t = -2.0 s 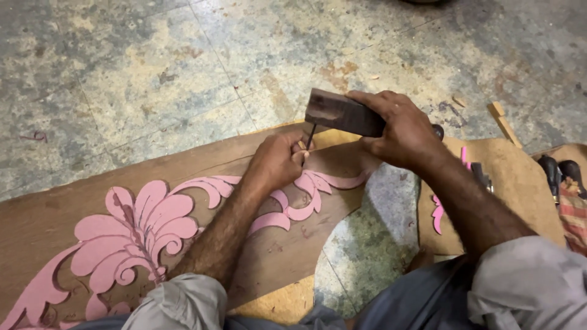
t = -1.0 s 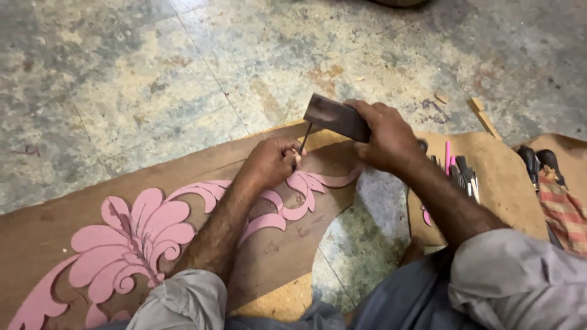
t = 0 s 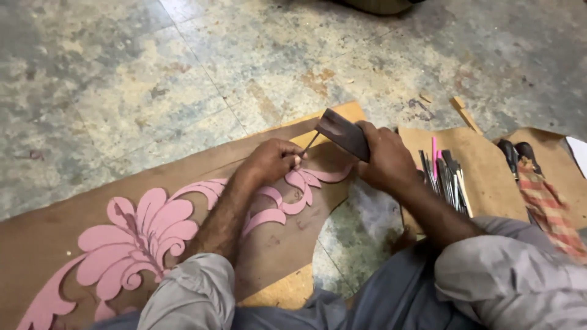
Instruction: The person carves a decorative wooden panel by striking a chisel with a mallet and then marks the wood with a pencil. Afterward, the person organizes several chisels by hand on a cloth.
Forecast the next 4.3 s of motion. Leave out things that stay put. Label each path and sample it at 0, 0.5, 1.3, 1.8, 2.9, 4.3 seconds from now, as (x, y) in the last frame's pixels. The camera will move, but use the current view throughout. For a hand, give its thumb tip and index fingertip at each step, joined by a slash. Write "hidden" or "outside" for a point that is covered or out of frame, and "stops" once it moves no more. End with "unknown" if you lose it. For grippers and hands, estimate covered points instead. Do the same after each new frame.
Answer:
dark wooden mallet: (351, 139) (349, 150) (350, 163) (349, 162) (340, 153) (421, 73)
thin metal chisel: (309, 145) (310, 148) (312, 157) (312, 160) hidden hidden
left hand: (298, 159)/(306, 158) (296, 163)/(304, 158) (295, 168)/(303, 164) (295, 166)/(304, 164) (244, 145)/(249, 161) (334, 246)/(335, 262)
right hand: (353, 159)/(362, 125) (347, 170)/(365, 141) (340, 181)/(363, 157) (343, 187)/(364, 159) (329, 171)/(346, 156) (403, 81)/(415, 70)

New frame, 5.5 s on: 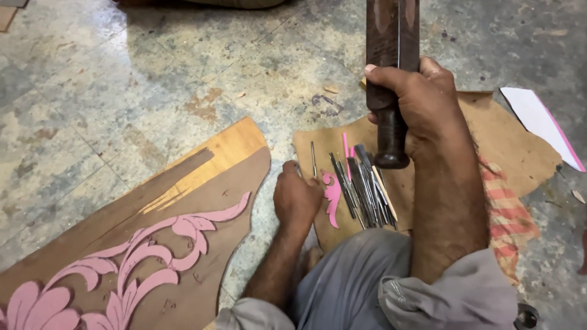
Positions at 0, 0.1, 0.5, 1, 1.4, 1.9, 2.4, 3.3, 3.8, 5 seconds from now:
dark wooden mallet: (393, 73) (391, 71) (391, 70) (387, 74) (386, 74) (385, 74) (385, 75) (375, 82) (371, 78) (193, 173)
dark metal chisel: hidden hidden hidden hidden hidden hidden hidden (342, 179) (317, 163) (156, 220)
left hand: (312, 179)/(295, 164) (310, 179)/(297, 165) (349, 188)/(336, 161) (368, 194)/(345, 155) (339, 182)/(328, 150) (373, 200)/(355, 169) (367, 199)/(353, 176) (358, 187)/(347, 184) (313, 169)/(311, 153) (167, 229)/(162, 225)
right hand: (373, 69)/(384, 67) (371, 71)/(382, 67) (371, 68)/(381, 64) (366, 71)/(377, 69) (365, 72)/(375, 69) (367, 73)/(379, 68) (366, 75)/(377, 70) (358, 80)/(367, 80) (353, 77)/(365, 75) (217, 202)/(200, 153)

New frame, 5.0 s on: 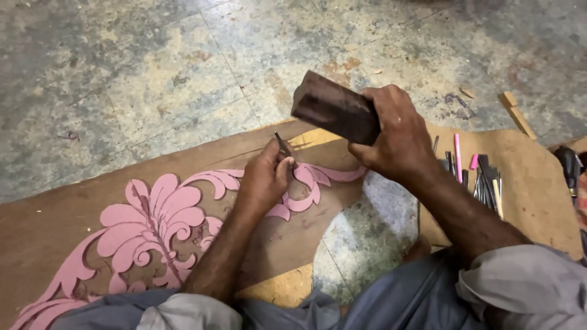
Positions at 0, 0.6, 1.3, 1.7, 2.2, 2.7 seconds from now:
dark wooden mallet: (347, 113) (338, 131) (341, 110) (385, 75) outside outside
dark metal chisel: (283, 148) (288, 149) (293, 151) (321, 158) (427, 171) hidden
left hand: (290, 158)/(286, 154) (299, 167)/(293, 161) (297, 159)/(294, 157) (325, 172)/(325, 165) (433, 183)/(425, 184) (462, 186)/(437, 163)
right hand: (354, 146)/(364, 95) (348, 135)/(337, 112) (345, 136)/(356, 85) (382, 106)/(409, 50) (581, 43)/outside outside

